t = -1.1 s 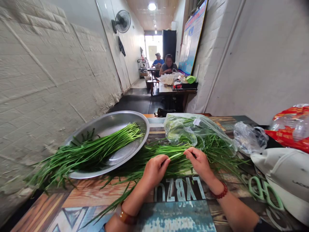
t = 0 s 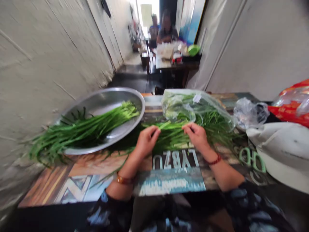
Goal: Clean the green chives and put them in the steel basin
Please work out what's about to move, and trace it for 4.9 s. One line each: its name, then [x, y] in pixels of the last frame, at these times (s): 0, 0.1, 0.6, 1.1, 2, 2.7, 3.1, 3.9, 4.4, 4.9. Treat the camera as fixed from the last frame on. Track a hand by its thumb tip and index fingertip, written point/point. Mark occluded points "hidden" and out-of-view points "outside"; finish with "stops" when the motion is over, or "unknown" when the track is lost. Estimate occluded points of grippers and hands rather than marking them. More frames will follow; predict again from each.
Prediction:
small bunch of green chives: [146, 142] [148, 136] [148, 137] [151, 139] [144, 141] [159, 142] [159, 143] [159, 143] [157, 138] [150, 136]
left hand: [160, 131]/[159, 137] [159, 129]/[157, 134] [159, 129]/[157, 134] [163, 130]/[162, 136] [154, 131]/[157, 127] [171, 135]/[168, 144] [171, 137]/[169, 143] [172, 137]/[171, 144] [168, 132]/[168, 134] [162, 129]/[160, 133]
right hand: [184, 127]/[184, 133] [184, 128]/[183, 133] [171, 151]/[175, 149] [186, 127]/[184, 127] [187, 123]/[184, 124] [183, 127]/[182, 128] [177, 135]/[177, 135] [179, 133]/[179, 135] [199, 119]/[193, 124] [187, 127]/[186, 126]

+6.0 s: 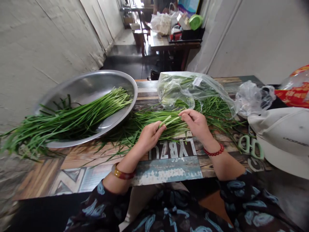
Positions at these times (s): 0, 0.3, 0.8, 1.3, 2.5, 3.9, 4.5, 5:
small bunch of green chives: [154, 131] [157, 135] [144, 126] [148, 130] [155, 133] stops
left hand: [165, 126]/[163, 133] [169, 130]/[165, 136] [154, 118]/[153, 123] [160, 122]/[160, 127] [168, 128]/[164, 136] [167, 128]/[159, 134] stops
right hand: [183, 115]/[180, 117] [174, 123]/[173, 127] [186, 112]/[185, 116] [183, 115]/[181, 114] [179, 120]/[177, 120] [174, 123]/[175, 125] [190, 109]/[187, 118] [175, 121]/[176, 124]

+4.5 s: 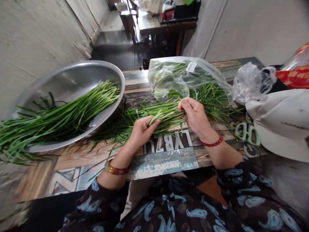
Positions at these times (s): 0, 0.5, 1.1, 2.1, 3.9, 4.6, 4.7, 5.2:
small bunch of green chives: [146, 128] [148, 127] [148, 127] [145, 130] hidden [140, 124] [140, 126] [142, 126]
left hand: [159, 121]/[153, 129] [159, 121]/[154, 129] [159, 121]/[159, 126] [156, 122]/[160, 119] unknown
right hand: [182, 100]/[180, 109] [168, 113]/[169, 117] [178, 102]/[177, 109] [168, 119]/[163, 121] [180, 111]/[180, 113] [178, 105]/[179, 112] [178, 105]/[178, 112] [166, 116]/[167, 118]

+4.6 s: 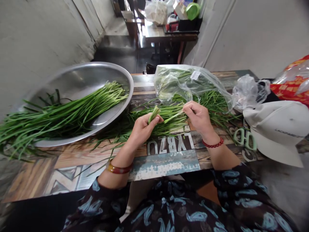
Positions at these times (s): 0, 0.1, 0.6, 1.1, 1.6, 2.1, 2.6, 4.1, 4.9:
small bunch of green chives: [147, 124] [147, 126] [149, 127] [148, 126] [152, 128] [149, 129] [150, 127] [149, 127] [73, 130]
left hand: [161, 118]/[163, 122] [162, 119]/[164, 121] [161, 121]/[159, 127] [160, 119]/[159, 126] [164, 123]/[161, 127] [159, 124]/[162, 124] [162, 123]/[165, 119] [159, 124]/[164, 121] unknown
right hand: [184, 108]/[184, 115] [184, 108]/[183, 115] [173, 118]/[173, 120] [193, 101]/[190, 109] [172, 118]/[172, 119] [180, 111]/[177, 112] [174, 117]/[171, 119] [179, 110]/[177, 113] [158, 133]/[153, 122]

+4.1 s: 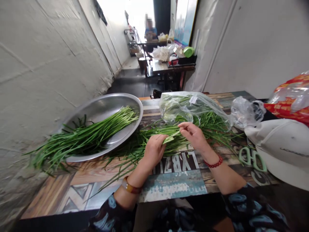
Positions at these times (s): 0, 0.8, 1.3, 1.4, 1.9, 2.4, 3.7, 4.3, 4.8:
small bunch of green chives: [156, 145] [112, 146] [132, 154] [128, 155] [127, 166] [125, 191] [188, 136] [192, 186] [146, 183]
left hand: [165, 142]/[169, 140] [94, 102]/[108, 109] [114, 113]/[122, 118] [108, 115]/[114, 120] [101, 125]/[109, 132] [115, 149]/[123, 148] [128, 164]/[132, 163] [138, 169]/[143, 161] [144, 190]/[143, 192]
right hand: [182, 130]/[180, 132] [164, 152]/[160, 140] [157, 155]/[148, 145] [161, 156]/[154, 149] [151, 175]/[150, 171] [163, 166]/[157, 161] [243, 107]/[241, 114] [218, 116]/[215, 135] [171, 166]/[165, 165]

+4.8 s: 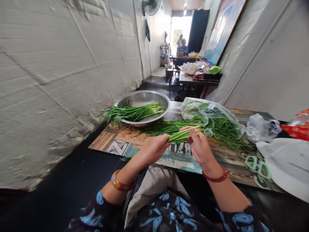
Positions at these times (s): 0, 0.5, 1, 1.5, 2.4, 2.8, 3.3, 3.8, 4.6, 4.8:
small bunch of green chives: [171, 139] [137, 109] [138, 112] hidden hidden hidden hidden hidden hidden hidden
loose pile of green chives: [169, 128] [169, 128] [169, 128] [169, 128] [168, 127] [171, 125] [172, 122] stops
left hand: [169, 142]/[167, 145] [147, 103]/[147, 103] [142, 111]/[145, 106] [179, 132]/[183, 120] [165, 132]/[173, 124] [178, 123]/[180, 118] [182, 126]/[185, 126] [185, 125]/[188, 124] [180, 112]/[184, 104] [182, 104]/[183, 99]
right hand: [191, 130]/[185, 133] [180, 147]/[178, 149] [179, 150]/[176, 149] [178, 148]/[176, 148] [178, 148]/[176, 148] [200, 117]/[196, 117] [194, 124]/[193, 120] [194, 123]/[193, 122] [217, 110]/[212, 116] [227, 110]/[219, 116]

